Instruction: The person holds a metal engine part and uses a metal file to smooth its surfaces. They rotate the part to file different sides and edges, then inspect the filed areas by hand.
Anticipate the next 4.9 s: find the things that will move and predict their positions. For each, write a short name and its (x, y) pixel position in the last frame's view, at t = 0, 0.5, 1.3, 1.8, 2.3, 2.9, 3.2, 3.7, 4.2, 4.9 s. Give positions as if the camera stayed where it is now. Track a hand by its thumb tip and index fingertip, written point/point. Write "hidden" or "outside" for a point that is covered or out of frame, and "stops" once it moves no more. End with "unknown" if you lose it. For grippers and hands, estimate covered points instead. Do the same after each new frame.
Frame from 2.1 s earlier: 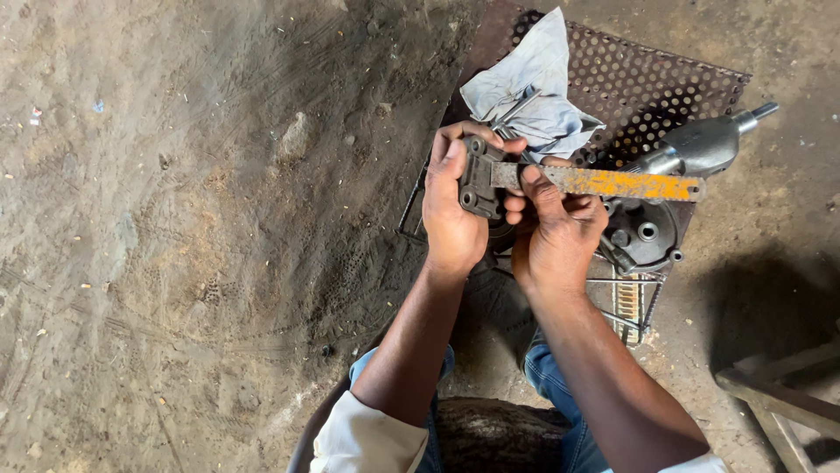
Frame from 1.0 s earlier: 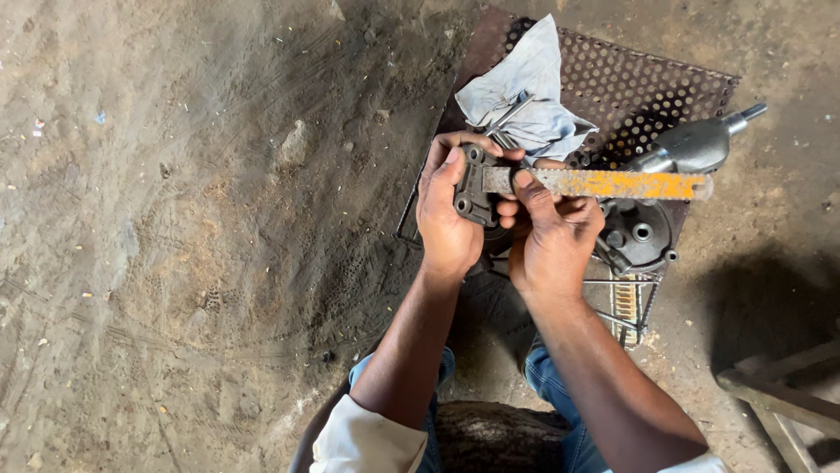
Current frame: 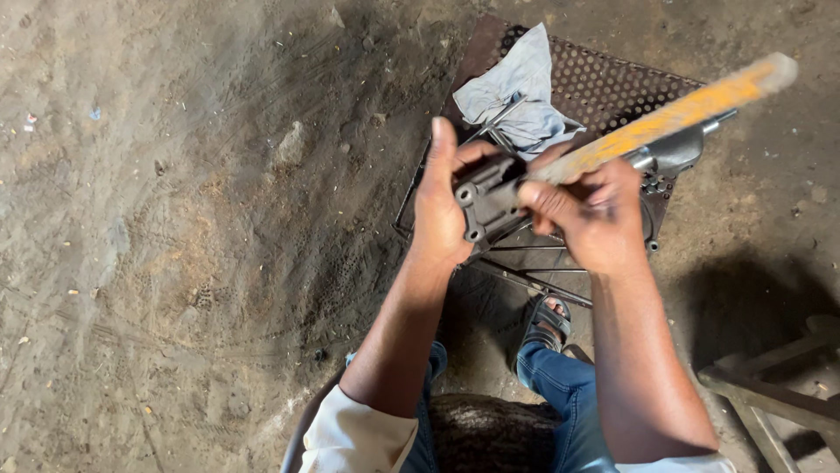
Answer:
square metal engine cover with four holes: (492, 200) (496, 198) (490, 206) (498, 214) (489, 214) (484, 211) (482, 210) (480, 210) (485, 204) (537, 228)
worn orange hacksaw blade (file): (646, 131) (667, 125) (617, 133) (621, 120) (600, 114) (592, 116) (583, 111) (570, 107) (588, 110) (744, 122)
left hand: (432, 126)/(505, 166) (426, 127)/(506, 151) (430, 124)/(511, 159) (452, 126)/(530, 170) (446, 126)/(519, 171) (436, 125)/(515, 167) (430, 129)/(516, 160) (432, 128)/(517, 157) (434, 138)/(502, 167) (503, 171)/(557, 197)
right hand: (524, 190)/(535, 178) (539, 174)/(554, 164) (521, 176)/(533, 173) (518, 193)/(529, 186) (500, 206)/(512, 185) (510, 186)/(532, 157) (503, 197)/(522, 155) (499, 201)/(512, 159) (508, 200)/(524, 160) (647, 177)/(683, 150)

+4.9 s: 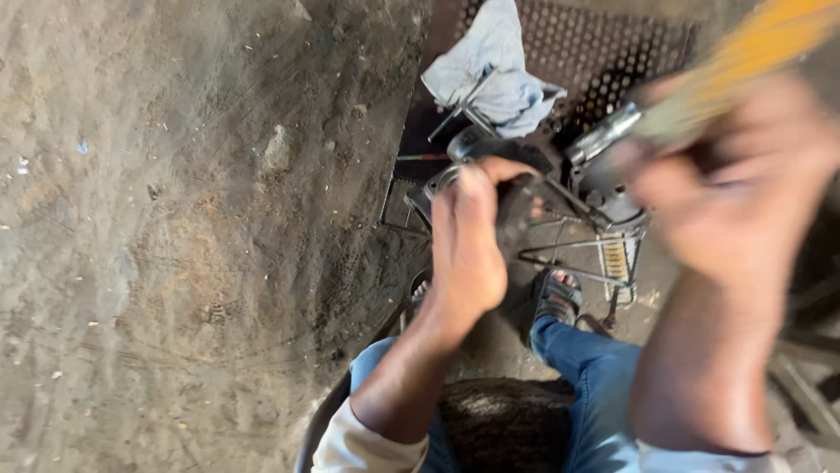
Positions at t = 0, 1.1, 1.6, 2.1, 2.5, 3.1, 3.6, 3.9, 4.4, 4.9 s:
square metal engine cover with four holes: (513, 221) (487, 202) (464, 200) (457, 198) (454, 196) (469, 200) (502, 222) (512, 217) (489, 213) (479, 204)
worn orange hacksaw blade (file): (735, 72) (618, 78) (608, 80) (589, 95) (571, 100) (600, 77) (729, 96) (725, 97) (667, 71) (670, 80)
left hand: (463, 167)/(535, 181) (436, 180)/(495, 151) (401, 186)/(477, 150) (386, 194)/(467, 154) (402, 205)/(464, 144) (431, 196)/(476, 150) (451, 201)/(522, 172) (467, 204)/(528, 169) (434, 175)/(502, 172) (404, 143)/(483, 154)
right hand: (630, 148)/(667, 113) (542, 196)/(549, 153) (514, 177)/(526, 151) (507, 187)/(523, 154) (500, 186)/(512, 155) (514, 194)/(524, 154) (621, 142)/(652, 111) (601, 199)/(618, 143) (552, 187)/(562, 147) (517, 175)/(535, 148)

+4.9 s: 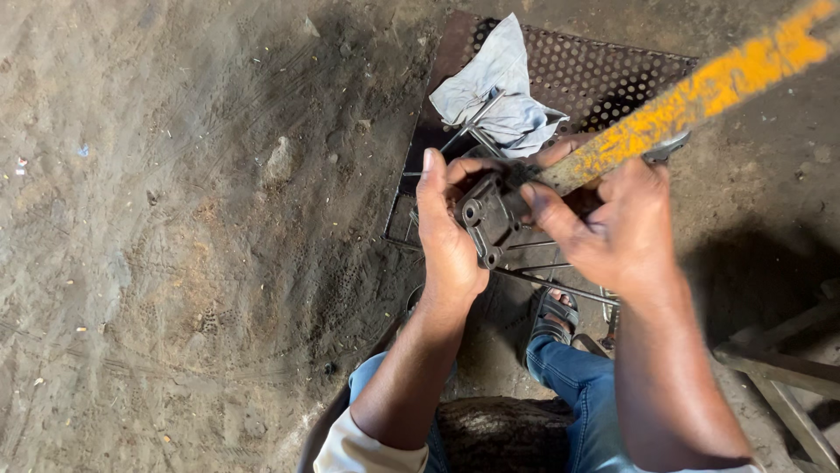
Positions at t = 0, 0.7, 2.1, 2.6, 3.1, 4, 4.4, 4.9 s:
worn orange hacksaw blade (file): (673, 112) (681, 106) (627, 111) (627, 114) (603, 113) (579, 117) (557, 109) (562, 99)
left hand: (421, 161)/(496, 173) (441, 157)/(505, 177) (404, 159)/(490, 167) (416, 157)/(505, 175) (431, 152)/(518, 173) (430, 152)/(516, 173) (437, 153)/(514, 171) (441, 155)/(515, 182)
right hand: (528, 194)/(547, 169) (533, 203)/(547, 167) (520, 187)/(542, 155) (523, 198)/(542, 172) (520, 216)/(533, 188) (515, 209)/(524, 177) (522, 218)/(517, 180) (553, 211)/(542, 183)

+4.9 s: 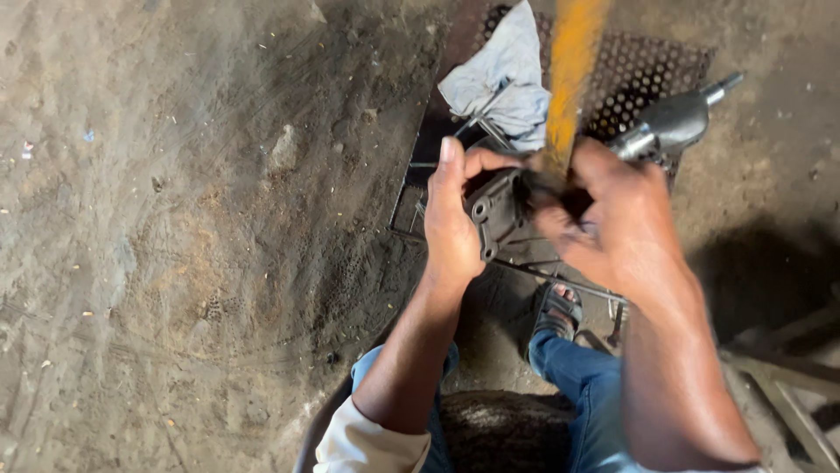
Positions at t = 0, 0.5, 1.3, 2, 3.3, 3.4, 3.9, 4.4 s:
worn orange hacksaw blade (file): (568, 81) (690, 81) (688, 80) (655, 141) (630, 114) (614, 123) (612, 121) (614, 115)
left hand: (443, 141)/(519, 169) (436, 163)/(527, 174) (406, 137)/(507, 154) (414, 138)/(515, 163) (407, 140)/(506, 166) (409, 137)/(510, 166) (413, 137)/(514, 170) (418, 137)/(521, 163)
right hand: (559, 198)/(548, 170) (589, 192)/(595, 151) (576, 156)/(591, 141) (542, 184)/(553, 167) (530, 182)/(530, 167) (529, 184)/(530, 166) (528, 191)/(527, 175) (523, 191)/(524, 179)

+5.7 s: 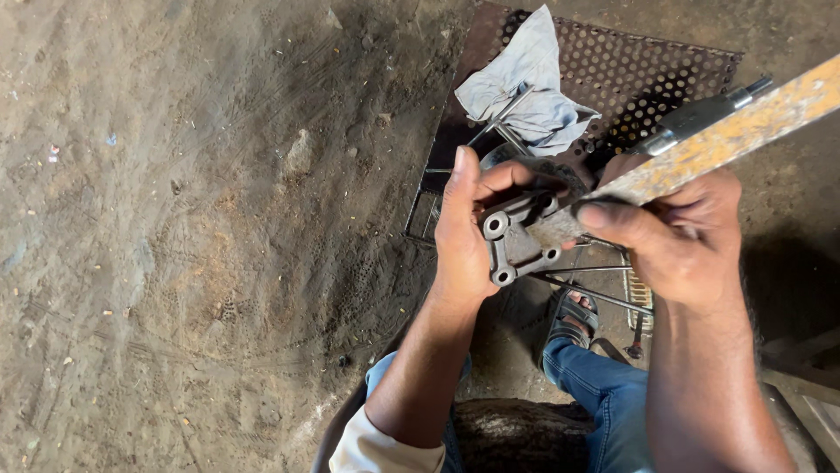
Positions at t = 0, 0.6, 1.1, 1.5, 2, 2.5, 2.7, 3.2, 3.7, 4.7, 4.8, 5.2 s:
square metal engine cover with four holes: (521, 238) (524, 238) (529, 236) (505, 216) (543, 342) (480, 210) (478, 211) (480, 215) (476, 214) (485, 221) (493, 224) (500, 229)
worn orange hacksaw blade (file): (702, 154) (718, 142) (733, 157) (719, 142) (776, 164) (711, 150) (691, 153) (671, 165) (703, 155) (709, 185) (699, 188) (678, 203)
left hand: (455, 153)/(557, 191) (471, 165)/(554, 191) (470, 166)/(561, 190) (427, 154)/(529, 168) (401, 258)/(571, 287) (399, 147)/(493, 160) (395, 154)/(490, 167) (400, 153)/(492, 169) (392, 152)/(492, 169) (409, 155)/(499, 179) (420, 157)/(502, 182) (441, 170)/(515, 188)
right hand: (587, 218)/(595, 210) (619, 205)/(628, 208) (610, 225)/(627, 225) (591, 222)/(605, 229) (698, 183)/(708, 194) (602, 196)/(615, 188) (566, 193)/(581, 188) (564, 186)/(579, 172) (577, 201)/(600, 188) (593, 192)/(603, 199) (582, 191)/(597, 195) (559, 205)/(572, 208)

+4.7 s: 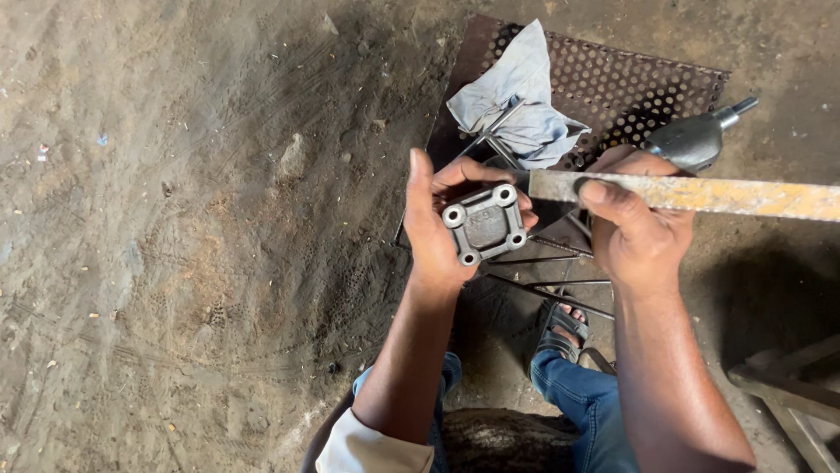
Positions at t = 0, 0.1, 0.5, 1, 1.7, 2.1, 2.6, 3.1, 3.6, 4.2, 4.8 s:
square metal engine cover with four holes: (484, 225) (493, 228) (500, 232) (504, 240) (510, 244) (506, 237) (504, 231) (518, 256) (476, 219) (478, 229) (466, 209)
worn orange hacksaw blade (file): (702, 194) (693, 198) (672, 211) (656, 194) (663, 196) (680, 198) (686, 230) (706, 235) (637, 247) (637, 254) (653, 230)
left hand: (412, 158)/(499, 184) (423, 160)/(503, 187) (445, 172)/(515, 193) (447, 170)/(531, 192) (453, 166)/(534, 192) (448, 164)/(529, 190) (448, 164)/(519, 186) (441, 211)/(547, 213) (418, 148)/(512, 170) (419, 151)/(508, 177) (390, 156)/(485, 159)
right hand: (590, 199)/(600, 206) (580, 197)/(594, 202) (557, 211)/(570, 214) (563, 215)/(573, 205) (568, 219)/(582, 210) (571, 211)/(590, 201) (571, 212)/(586, 222) (634, 249)/(648, 242) (528, 244)/(541, 248) (517, 242)/(534, 247) (560, 230)/(576, 240)

